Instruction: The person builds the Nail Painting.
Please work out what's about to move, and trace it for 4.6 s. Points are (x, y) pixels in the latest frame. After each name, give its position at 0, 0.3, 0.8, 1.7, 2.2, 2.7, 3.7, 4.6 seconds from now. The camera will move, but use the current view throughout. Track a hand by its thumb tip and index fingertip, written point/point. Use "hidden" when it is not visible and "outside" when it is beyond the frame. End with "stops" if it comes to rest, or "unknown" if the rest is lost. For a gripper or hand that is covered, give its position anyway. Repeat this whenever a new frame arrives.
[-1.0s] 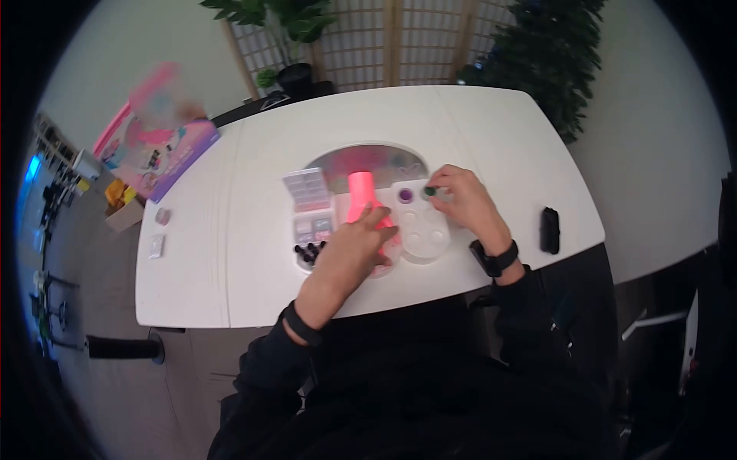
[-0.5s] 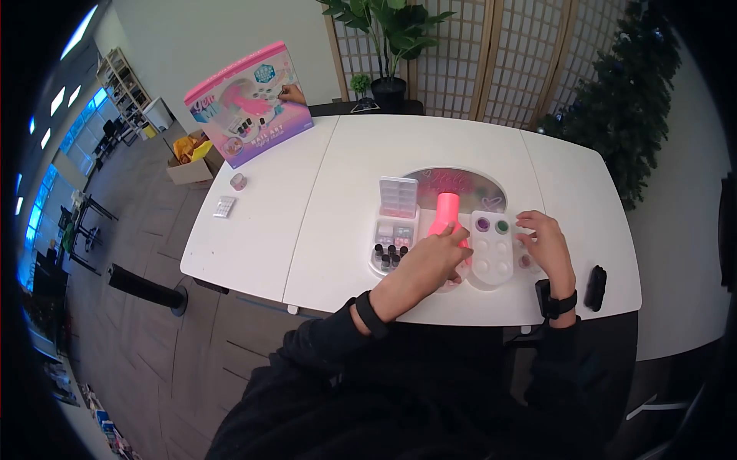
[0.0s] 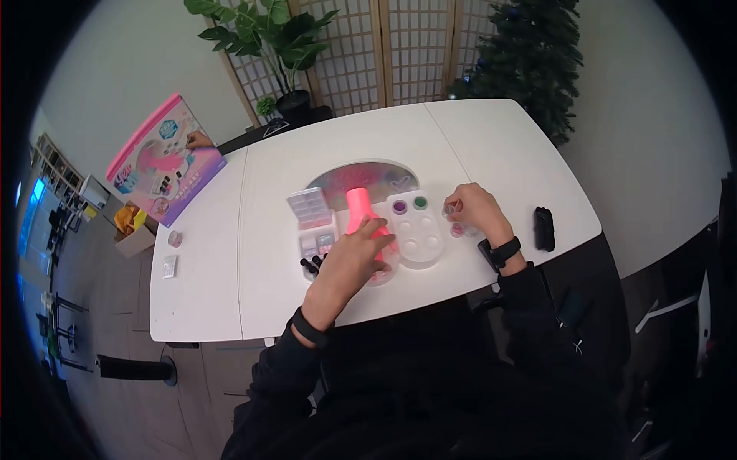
small silver glitter jar: (449, 209) (421, 212) (407, 224) stops
small teal glitter jar: hidden hidden (474, 211) (468, 210) (429, 217) stops
small pink glitter jar: (457, 230) (457, 230) (457, 230) (457, 230) hidden hidden (428, 234) (410, 244)
small white glitter jar: (471, 231) (471, 231) (471, 231) (471, 231) hidden hidden hidden (430, 239)
left hand: (382, 265)/(391, 237) (382, 254)/(388, 231) (384, 221)/(385, 213) (379, 226)/(381, 217) stops
right hand: (455, 215)/(451, 201) (429, 216)/(423, 201) (410, 228)/(408, 216) (467, 211)/(472, 201) (431, 220)/(430, 206) (431, 226)/(431, 214) (428, 239)/(428, 219) (430, 239)/(432, 224)

